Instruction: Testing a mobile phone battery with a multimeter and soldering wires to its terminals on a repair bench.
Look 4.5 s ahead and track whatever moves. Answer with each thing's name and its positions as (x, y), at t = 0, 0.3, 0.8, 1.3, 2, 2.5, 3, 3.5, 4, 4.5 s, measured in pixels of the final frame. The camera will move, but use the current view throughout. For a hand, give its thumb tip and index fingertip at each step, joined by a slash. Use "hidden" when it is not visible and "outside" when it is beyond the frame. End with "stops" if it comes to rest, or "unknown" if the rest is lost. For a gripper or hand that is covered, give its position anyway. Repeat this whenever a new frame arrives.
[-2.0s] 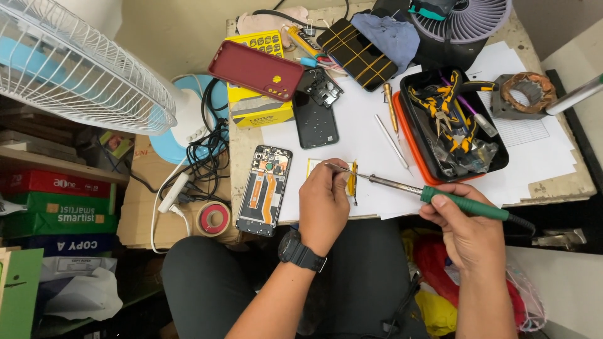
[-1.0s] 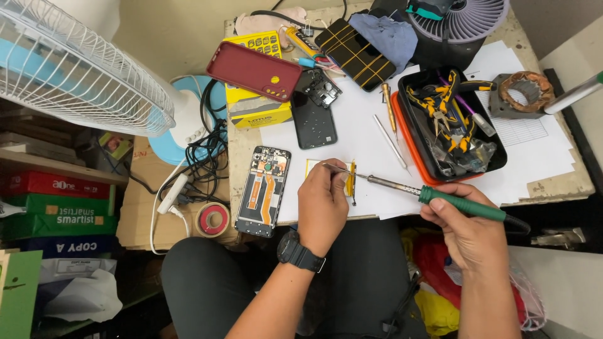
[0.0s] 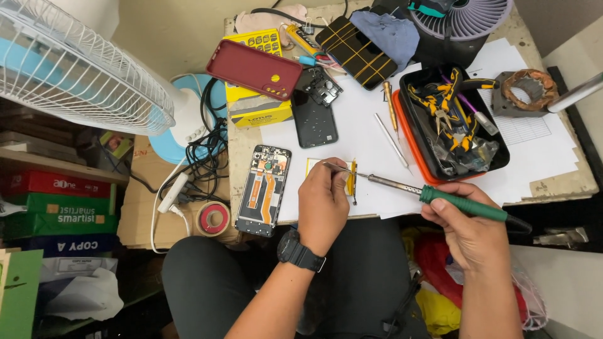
green-handled soldering iron: (432, 195) (432, 195) (433, 195) (432, 195) (432, 195) (432, 196) (432, 195) (434, 194) (435, 195) (445, 200)
left hand: (338, 175)/(341, 173) (338, 175)/(341, 175) (338, 175)/(342, 174) (338, 175)/(341, 174) (339, 176)/(342, 173) (339, 175)/(341, 174) (339, 175)/(340, 176) (343, 176)/(344, 180) (348, 177)/(350, 179) (351, 174)/(353, 170)
right hand: (437, 201)/(442, 189) (436, 202)/(441, 189) (436, 202)/(441, 189) (436, 203)/(441, 189) (436, 202)/(440, 189) (436, 202)/(441, 189) (436, 202)/(441, 189) (438, 201)/(445, 189) (439, 200)/(446, 190) (449, 204)/(455, 197)

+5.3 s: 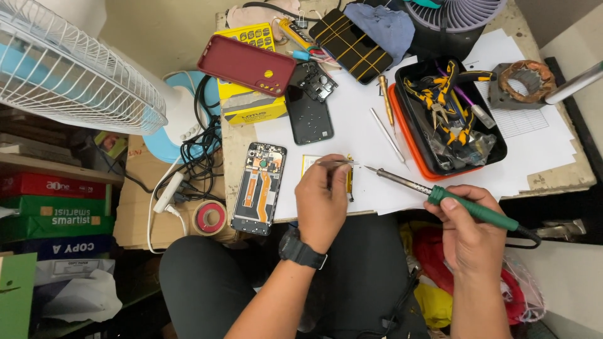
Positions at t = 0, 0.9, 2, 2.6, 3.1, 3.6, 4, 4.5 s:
green-handled soldering iron: (441, 196) (562, 224) (591, 94) (585, 84) (581, 44) (544, 67) stops
metal tweezers: (334, 163) (326, 173) (329, 179) (331, 177) (329, 177) (335, 168) (353, 108) (352, 115)
left hand: (343, 168)/(343, 164) (338, 177)/(336, 170) (344, 178)/(342, 171) (344, 178)/(342, 170) (341, 177)/(336, 171) (339, 170)/(335, 169) (350, 118)/(346, 122) (339, 138)/(342, 123)
right hand: (445, 199)/(450, 193) (581, 247)/(591, 234) (587, 95)/(590, 94) (579, 84)/(580, 88) (564, 52)/(600, 41) (482, 185)/(512, 163) (439, 219)/(441, 209) (405, 227)/(404, 219)

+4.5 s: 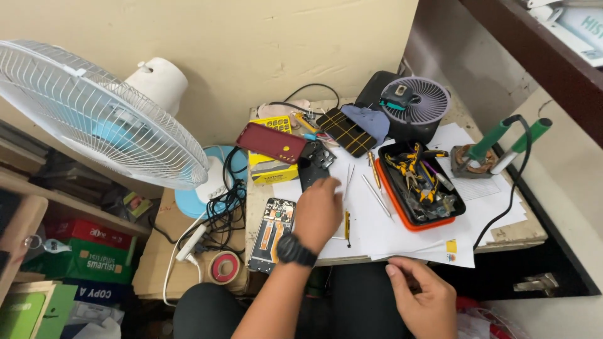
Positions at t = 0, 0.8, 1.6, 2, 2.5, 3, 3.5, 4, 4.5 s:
phone battery with yellow tape: (337, 226) (330, 226) (331, 225) (330, 228) (302, 307) (301, 321) (305, 325) (307, 322) (304, 319)
left hand: (337, 197)/(340, 186) (322, 232)/(330, 207) (331, 227)/(326, 209) (328, 235)/(329, 223) (323, 302)/(322, 287) (321, 314)/(317, 304) (322, 315)/(321, 301) (326, 318)/(323, 308) (325, 320)/(320, 311)
right hand: (391, 268)/(391, 261) (371, 275)/(369, 270) (361, 245)/(358, 232) (367, 245)/(357, 233) (364, 275)/(358, 265) (336, 314)/(335, 303) (338, 314)/(339, 299) (348, 300)/(340, 297) (344, 307)/(336, 311)

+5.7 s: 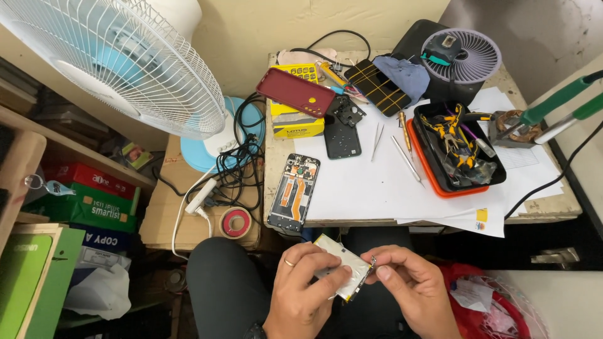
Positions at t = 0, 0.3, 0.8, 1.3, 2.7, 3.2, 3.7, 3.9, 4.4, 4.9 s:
phone battery with yellow tape: (339, 267) (340, 267) (339, 265) (340, 266) (346, 282) (343, 290) (341, 290) (340, 288) (340, 283) (344, 290)
left hand: (336, 269)/(346, 269) (338, 268)/(346, 269) (339, 269)/(342, 268) (339, 267)/(344, 268) (349, 274)/(350, 262) (348, 279)/(349, 271) (347, 275)/(347, 273) (346, 271)/(345, 271) (352, 272)/(348, 275) (351, 271)/(347, 284)
right hand: (381, 269)/(373, 266) (378, 272)/(371, 268) (382, 281)/(363, 281) (378, 280)/(363, 279) (372, 268)/(373, 265) (380, 275)/(362, 266) (376, 280)/(367, 270) (375, 283)/(365, 272) (365, 278)/(367, 278) (366, 280)/(373, 290)

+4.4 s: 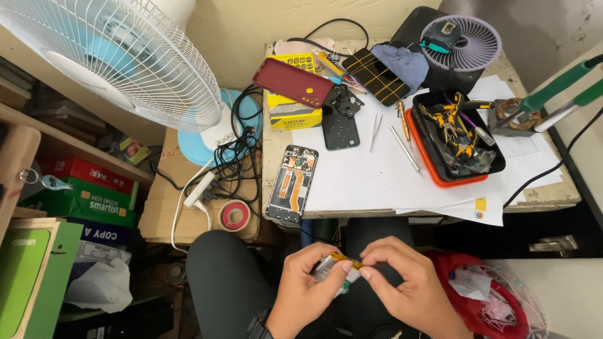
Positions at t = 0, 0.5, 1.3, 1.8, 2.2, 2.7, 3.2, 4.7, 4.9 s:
left hand: (350, 262)/(346, 265) (348, 261)/(345, 273) (345, 259)/(340, 277) (335, 266)/(339, 272) (345, 278)/(344, 278) (347, 282)/(346, 277) (344, 270)/(348, 255) (335, 255)/(337, 259) (337, 259)/(338, 261)
right hand: (362, 268)/(365, 268) (364, 270)/(371, 279) (367, 263)/(362, 259) (355, 269)/(354, 273) (354, 268)/(353, 273) (355, 269)/(356, 277) (373, 255)/(363, 248) (361, 264)/(352, 254) (352, 271)/(348, 254)

